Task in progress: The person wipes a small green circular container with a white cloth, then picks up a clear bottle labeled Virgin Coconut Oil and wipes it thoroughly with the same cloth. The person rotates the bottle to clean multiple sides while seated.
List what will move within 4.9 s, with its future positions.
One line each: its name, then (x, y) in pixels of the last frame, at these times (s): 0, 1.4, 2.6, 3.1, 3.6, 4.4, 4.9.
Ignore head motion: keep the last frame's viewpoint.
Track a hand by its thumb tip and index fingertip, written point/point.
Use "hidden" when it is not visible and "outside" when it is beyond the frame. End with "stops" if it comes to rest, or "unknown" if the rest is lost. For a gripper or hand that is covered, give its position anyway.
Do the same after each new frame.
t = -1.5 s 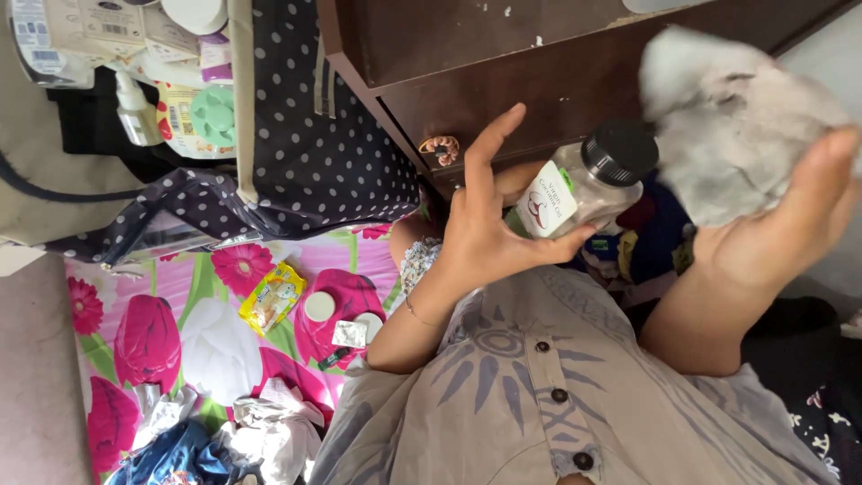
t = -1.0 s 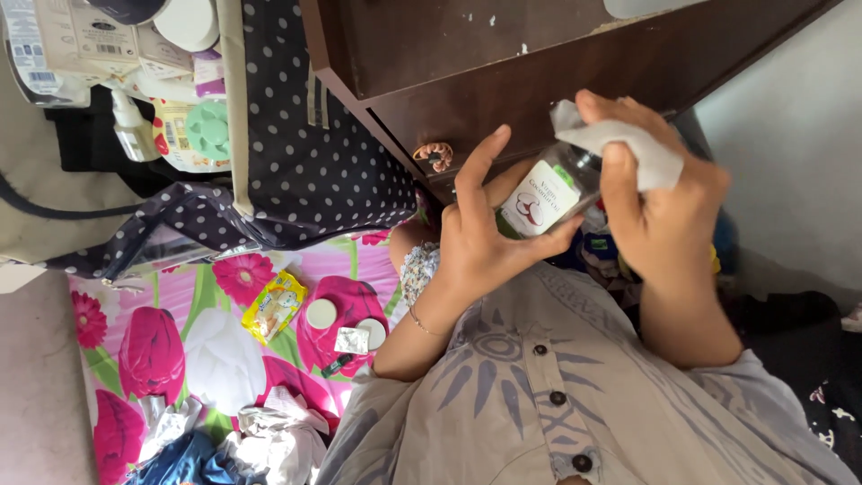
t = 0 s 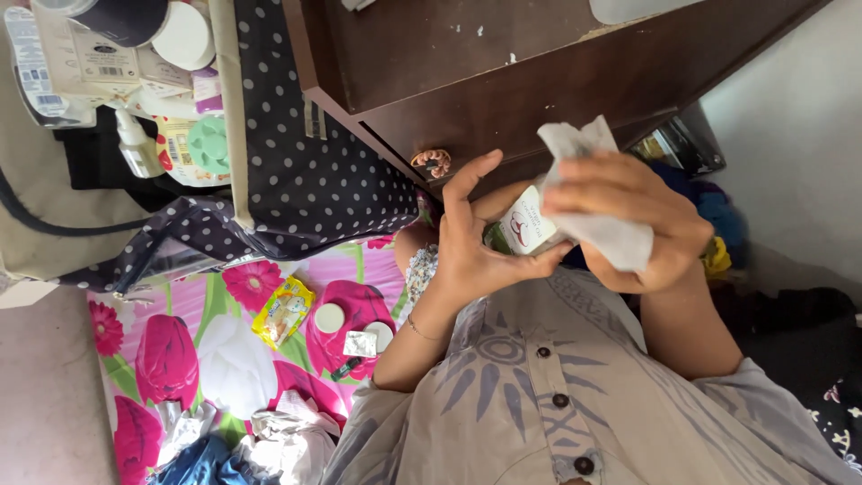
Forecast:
clear coconut oil bottle with black cap: (533, 218) (548, 198) (465, 181) (537, 195) (597, 182) (634, 194) (612, 196)
stained white wiping cloth: (593, 195) (618, 177) (674, 193) (608, 198) (531, 185) (570, 177) (562, 138)
left hand: (568, 248)/(490, 160) (555, 224)/(482, 147) (437, 204)/(433, 114) (532, 221)/(466, 146) (487, 215)/(478, 101) (569, 225)/(572, 166) (549, 224)/(577, 137)
right hand: (576, 244)/(614, 238) (571, 203)/(562, 230) (764, 174)/(672, 181) (652, 171)/(551, 135) (653, 184)/(561, 137) (677, 216)/(653, 166) (684, 181)/(604, 132)

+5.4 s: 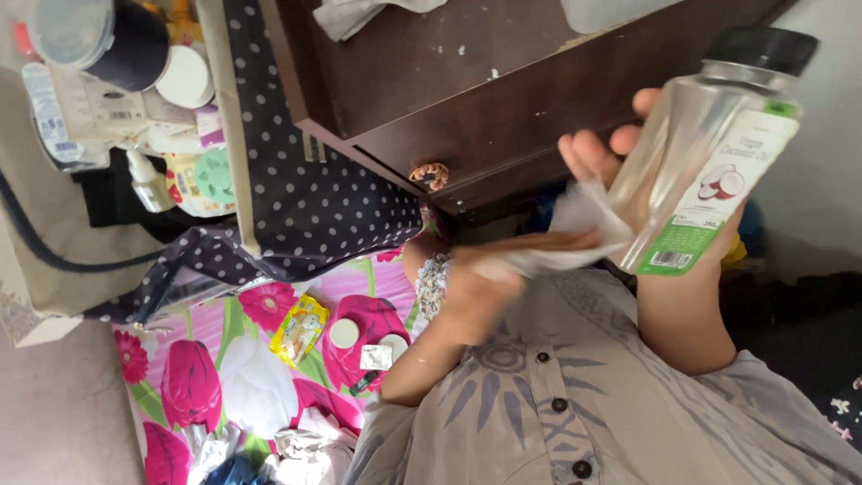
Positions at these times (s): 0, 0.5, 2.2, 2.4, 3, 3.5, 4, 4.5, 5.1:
clear coconut oil bottle with black cap: (703, 162) (625, 111) (682, 138) (699, 154) (654, 169) (647, 168) (641, 173) (633, 176) (637, 168)
stained white wiping cloth: (572, 240) (591, 175) (506, 283) (477, 267) (526, 220) (518, 224) (511, 232) stops
left hand: (527, 261)/(573, 257) (602, 291)/(647, 223) (432, 269)/(415, 255) (392, 242)/(436, 218) (498, 282)/(526, 203) (475, 300)/(480, 277) (483, 304)/(470, 292) (480, 298)/(472, 286) (512, 274)/(490, 232)
right hand: (735, 174)/(640, 101) (681, 127)/(560, 111) (765, 104)/(623, 77) (760, 121)/(625, 85) (752, 125)/(601, 99) (726, 125)/(580, 108) (715, 129)/(568, 114) (708, 129)/(561, 116) (715, 120)/(568, 107)

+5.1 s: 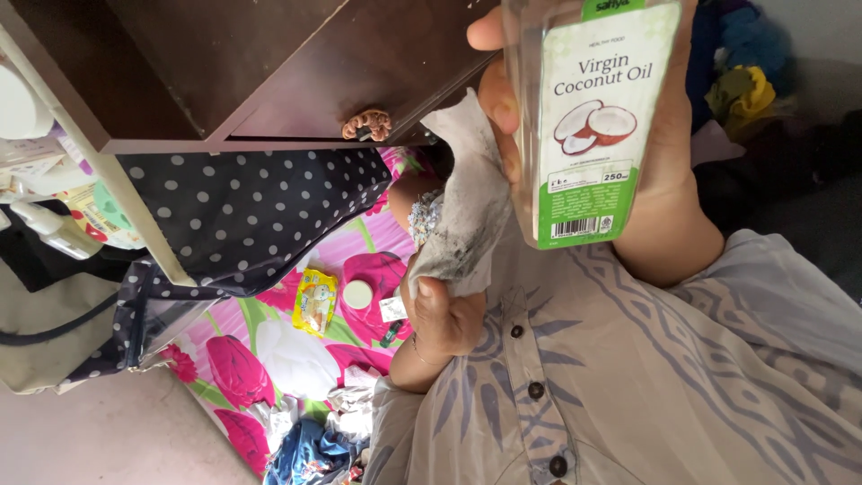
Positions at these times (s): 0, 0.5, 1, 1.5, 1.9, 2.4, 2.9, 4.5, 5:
clear coconut oil bottle with black cap: (587, 115) (598, 112) (601, 109) (594, 103) (584, 115) (566, 110) (570, 72) (580, 125) (586, 129)
stained white wiping cloth: (462, 198) (468, 193) (476, 191) (491, 190) (498, 196) (461, 76) (540, 163) (486, 166) (487, 211)
left hand: (479, 248)/(434, 216) (507, 248)/(476, 164) (493, 260)/(533, 130) (491, 300)/(493, 196) (509, 286)/(501, 183) (473, 204)/(490, 96) (554, 264)/(586, 203) (498, 243)/(488, 232) (510, 313)/(383, 256)
right hand: (691, 18)/(477, 37) (702, 8)/(477, 38) (718, 21)/(495, 56) outside/(486, 44) (687, 19)/(479, 67) (665, 38)/(523, 34) (662, 4)/(490, 54) (680, 52)/(495, 75) (691, 64)/(496, 76)

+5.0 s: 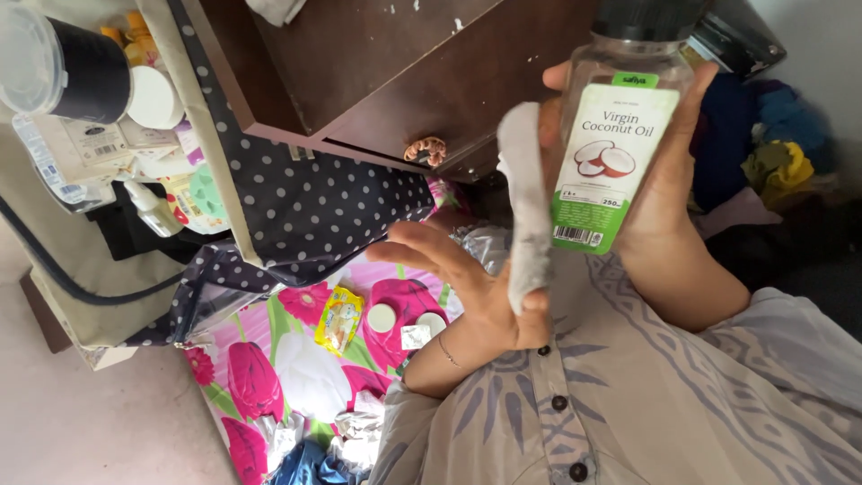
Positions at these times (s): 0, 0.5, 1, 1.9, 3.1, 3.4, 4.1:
clear coconut oil bottle with black cap: (620, 132) (616, 94) (615, 121) (622, 141) (632, 126) (644, 126) (645, 123)
stained white wiping cloth: (527, 202) (559, 155) (551, 125) (547, 160) (521, 191) (526, 212) (524, 217)
left hand: (539, 298)/(432, 233) (614, 251)/(604, 183) (570, 206)/(594, 178) (561, 261)/(545, 190) (523, 270)/(523, 187) (562, 269)/(559, 245) (566, 284)/(582, 274)
right hand: (709, 83)/(548, 85) (669, 107)/(570, 103) (661, 103)/(601, 160) (717, 86)/(557, 106) (702, 93)/(563, 76) (740, 114)/(609, 54) (722, 118)/(621, 46)

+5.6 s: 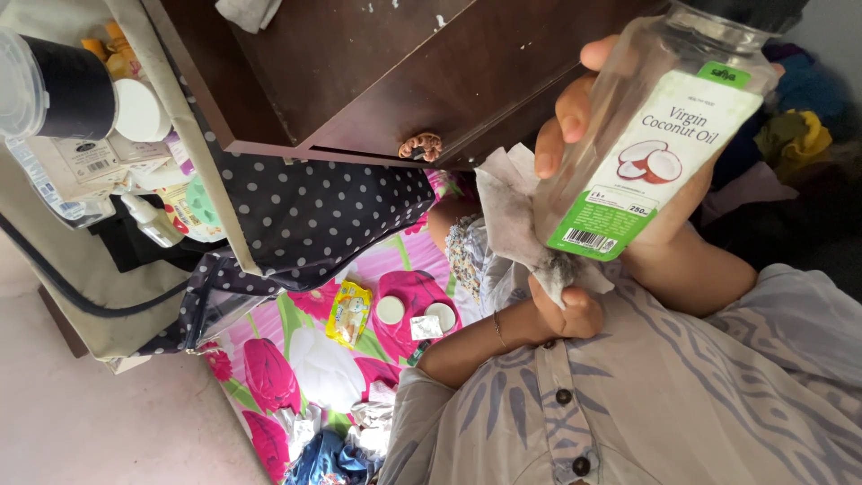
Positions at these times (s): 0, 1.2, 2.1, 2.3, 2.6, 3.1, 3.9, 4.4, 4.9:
clear coconut oil bottle with black cap: (660, 135) (665, 131) (663, 120) (661, 117) (653, 120) (662, 121) (660, 118) (651, 112) (642, 107)
left hand: (596, 288)/(579, 241) (585, 295)/(549, 231) (606, 293)/(594, 292) (608, 291)/(590, 299) (598, 299)/(559, 237) (599, 307)/(555, 239) (598, 284)/(587, 269) (599, 289)/(585, 255) (604, 295)/(584, 250)
right hand: (705, 90)/(584, 51) (737, 87)/(596, 48) (718, 80)/(586, 48) (720, 76)/(580, 47) (722, 71)/(573, 51) (738, 71)/(594, 46) (740, 64)/(578, 52) (727, 71)/(577, 54) (693, 60)/(562, 62)

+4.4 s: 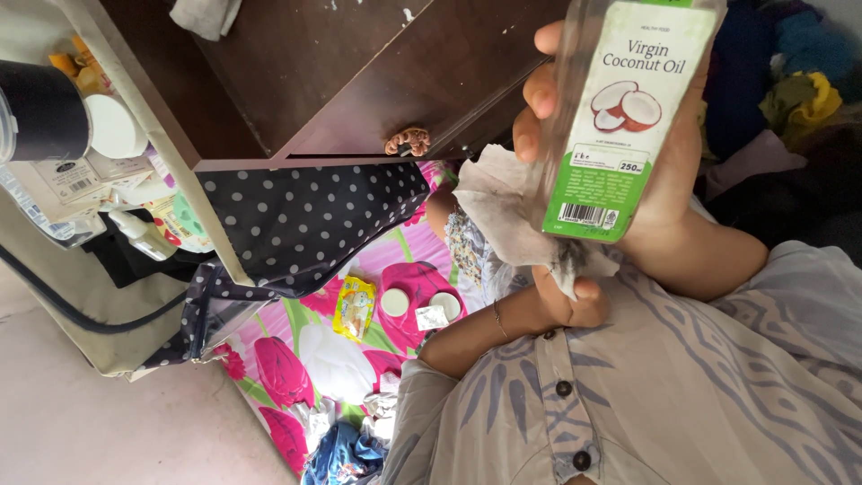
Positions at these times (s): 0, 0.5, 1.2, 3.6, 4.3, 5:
clear coconut oil bottle with black cap: (624, 101) (615, 96) (599, 60) (617, 78) (522, 117) (454, 146)
stained white wiping cloth: (515, 216) (514, 222) (539, 195) (448, 143) (481, 108) (430, 181)
left hand: (593, 275)/(578, 241) (599, 280)/(577, 236) (607, 250)/(590, 213) (433, 191)/(444, 181) (491, 181)/(441, 103) (491, 249)/(456, 185)
right hand: (700, 54)/(544, 43) (666, 42)/(529, 52) (682, 57)/(571, 32) (728, 73)/(596, 4) (518, 179)/(513, 97) (517, 171)/(462, 129)

